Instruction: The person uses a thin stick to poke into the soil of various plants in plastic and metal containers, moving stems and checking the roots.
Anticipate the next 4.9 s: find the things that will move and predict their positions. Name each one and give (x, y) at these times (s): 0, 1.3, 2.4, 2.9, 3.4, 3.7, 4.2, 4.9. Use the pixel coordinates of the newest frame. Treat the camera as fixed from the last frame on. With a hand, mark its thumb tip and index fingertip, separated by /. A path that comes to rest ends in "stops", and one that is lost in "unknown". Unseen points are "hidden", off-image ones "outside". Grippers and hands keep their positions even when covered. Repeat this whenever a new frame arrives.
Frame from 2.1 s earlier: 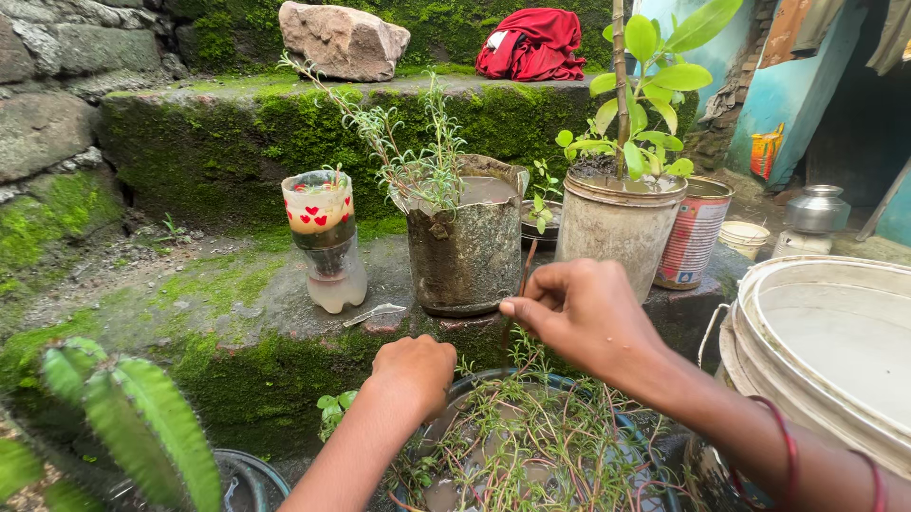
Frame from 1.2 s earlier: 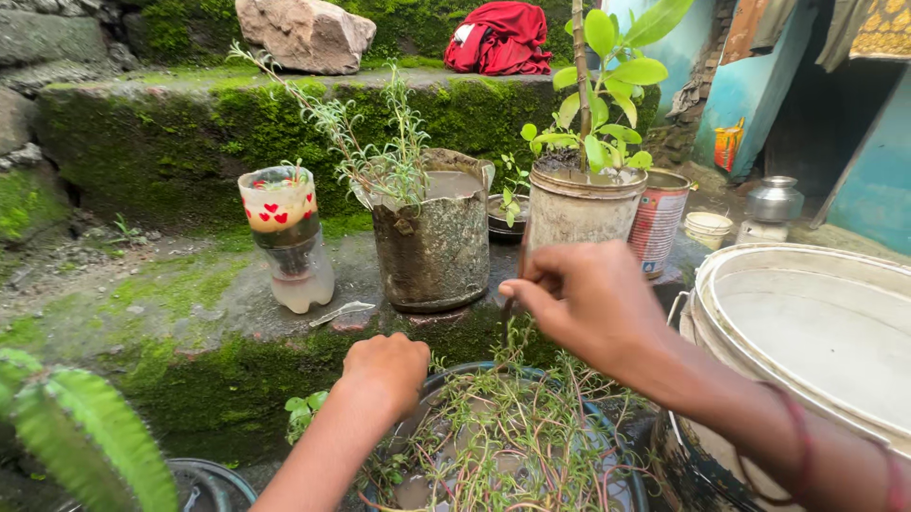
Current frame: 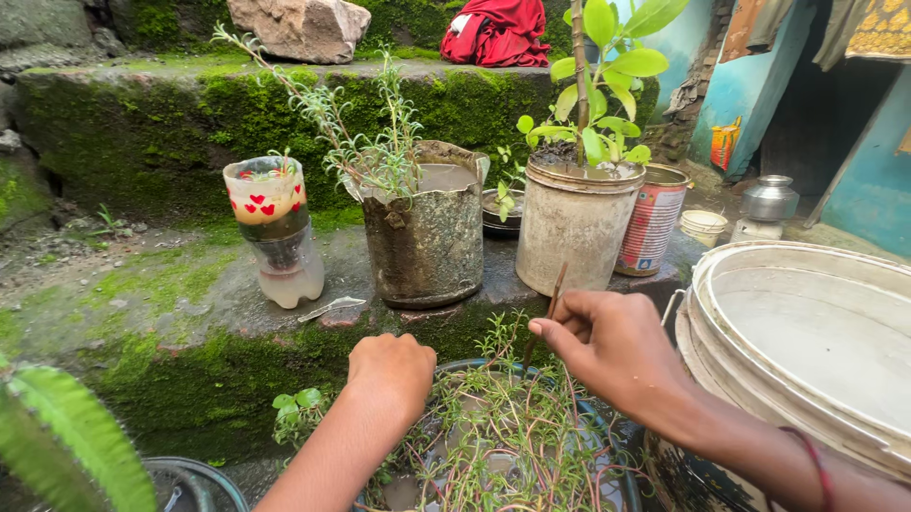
thin brown stick: (545, 321) (481, 339) (485, 357) (482, 380) (487, 353) (488, 363) (509, 317) (486, 370)
right hand: (537, 322)/(562, 327) (473, 338)/(494, 347) (489, 358)/(484, 349) (486, 373)/(476, 369) (490, 354)/(484, 344) (489, 366)/(489, 360) (512, 299)/(538, 314) (484, 361)/(490, 353)

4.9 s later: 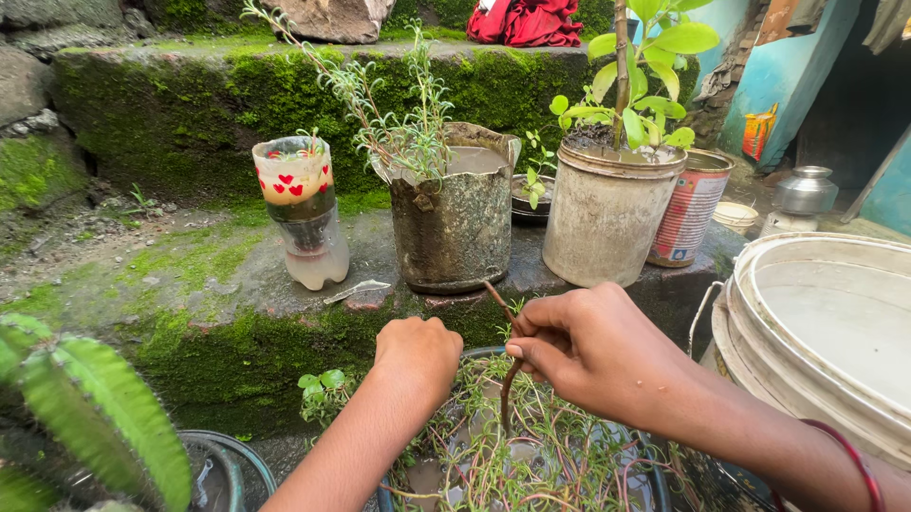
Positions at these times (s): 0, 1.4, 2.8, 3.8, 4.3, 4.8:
thin brown stick: (518, 356) (674, 307) (631, 353) (640, 345) (633, 359) (626, 358)
right hand: (516, 346)/(522, 338) (690, 284)/(695, 276) (643, 348)/(637, 325) (647, 341)/(644, 326) (653, 357)/(637, 334) (647, 360)/(629, 325)

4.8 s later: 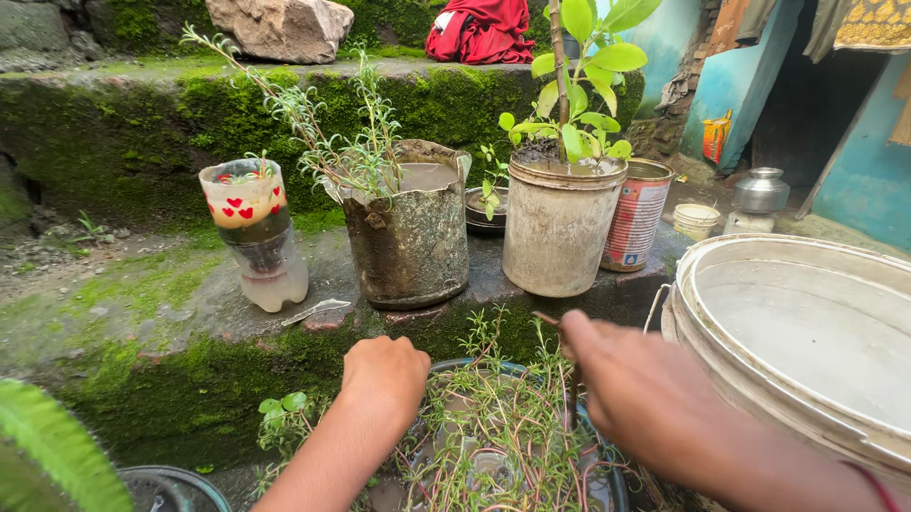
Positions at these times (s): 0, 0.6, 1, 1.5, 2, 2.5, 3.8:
thin brown stick: (574, 364) (552, 365) (559, 349) (557, 359) (553, 356) (555, 352) (551, 243)
right hand: (593, 365)/(575, 331) (570, 374)/(560, 347) (556, 339)/(561, 327) (550, 344)/(559, 337) (539, 346)/(550, 342) (545, 341)/(561, 346) (549, 231)/(549, 237)

